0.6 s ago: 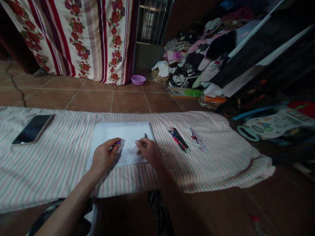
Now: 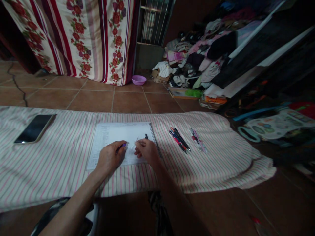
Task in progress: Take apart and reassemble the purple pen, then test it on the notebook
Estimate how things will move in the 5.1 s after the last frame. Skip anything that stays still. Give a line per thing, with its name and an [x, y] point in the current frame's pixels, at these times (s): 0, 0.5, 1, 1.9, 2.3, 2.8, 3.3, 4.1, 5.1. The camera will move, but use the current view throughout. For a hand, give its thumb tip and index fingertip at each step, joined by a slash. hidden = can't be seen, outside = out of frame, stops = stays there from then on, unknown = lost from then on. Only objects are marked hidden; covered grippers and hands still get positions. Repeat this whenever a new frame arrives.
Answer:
purple pen barrel: [122, 146] [121, 145] [118, 140] [120, 142] [120, 142] [124, 140] [118, 140] [120, 140] [124, 146]
thin white ink refill: [135, 142] [129, 139] hidden hidden hidden hidden hidden hidden [140, 149]
left hand: [124, 147]/[127, 143] [123, 145]/[124, 142] [122, 141]/[122, 139] [122, 141]/[122, 138] [123, 141]/[123, 139] [122, 138]/[121, 135] [121, 138]/[120, 136] [122, 142]/[123, 137] [128, 146]/[129, 142]
right hand: [135, 143]/[136, 145] [135, 143]/[135, 146] [136, 142]/[135, 145] [140, 141]/[139, 145] [143, 138]/[142, 140] [144, 138]/[142, 138] [144, 141]/[142, 139] [142, 145]/[144, 149] [148, 151]/[144, 149]

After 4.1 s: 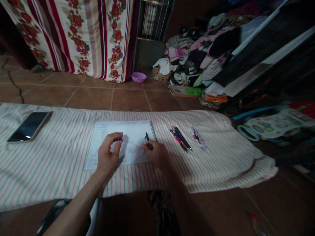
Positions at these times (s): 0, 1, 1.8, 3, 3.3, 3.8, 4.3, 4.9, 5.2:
purple pen barrel: [119, 140] [124, 145] [122, 143] [119, 143] [121, 142] [126, 143] [126, 144] stops
thin white ink refill: hidden [140, 149] [141, 143] [153, 124] [148, 133] [148, 134] [146, 137] [142, 137] [138, 137]
left hand: [121, 141]/[123, 136] [128, 146]/[128, 142] [126, 144]/[127, 140] [124, 142]/[126, 138] [125, 141]/[128, 138] [129, 144]/[132, 140] [130, 144]/[133, 141] stops
right hand: [142, 145]/[144, 148] [148, 151]/[145, 148] [149, 146]/[147, 146] [157, 130]/[157, 124] [154, 132]/[150, 131] [155, 131]/[151, 136] [151, 133]/[147, 135] [144, 136]/[140, 136] [137, 139]/[133, 137]

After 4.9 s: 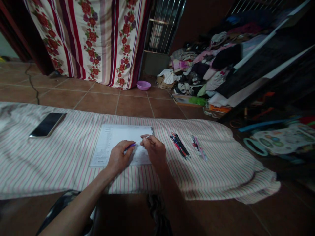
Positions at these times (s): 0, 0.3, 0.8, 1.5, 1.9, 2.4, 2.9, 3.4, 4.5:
left hand: [133, 147]/[136, 145] [133, 147]/[135, 144] [132, 146]/[134, 143] [132, 147]/[135, 144] [132, 147]/[135, 144] [131, 146]/[135, 145] [132, 148]/[137, 149] [134, 149]/[140, 151] [135, 149]/[135, 157]
right hand: [145, 138]/[141, 138] [139, 141]/[135, 139] [138, 141]/[135, 137] [140, 141]/[137, 141] [138, 141]/[135, 143] [146, 139]/[142, 141] [152, 138]/[147, 139] [147, 140]/[143, 142] [141, 143]/[138, 149]

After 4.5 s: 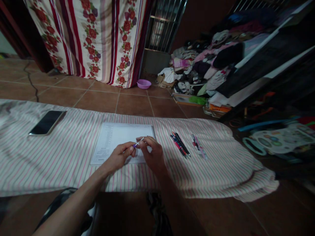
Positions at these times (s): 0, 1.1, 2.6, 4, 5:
thin white ink refill: [140, 141] [141, 139] [140, 140] [140, 140] [150, 138]
left hand: [135, 147]/[135, 155] [135, 148]/[135, 147] [138, 148]/[137, 146] [139, 149]/[137, 147] [136, 150]/[135, 148]
right hand: [142, 141]/[138, 147] [141, 141]/[139, 144] [139, 141]/[136, 144] [139, 141]/[136, 144] [156, 136]/[152, 139]

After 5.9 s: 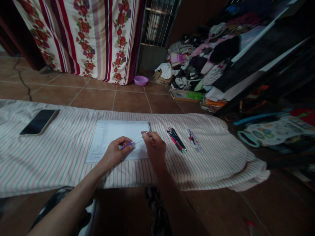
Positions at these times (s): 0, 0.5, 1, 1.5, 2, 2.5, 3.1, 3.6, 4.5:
right hand: [145, 134]/[142, 137] [137, 137]/[134, 141] [135, 138]/[132, 142] [138, 137]/[134, 141] [135, 138]/[133, 143] [135, 138]/[134, 143] [136, 137]/[134, 142] [136, 138]/[135, 142] [135, 139]/[134, 145]

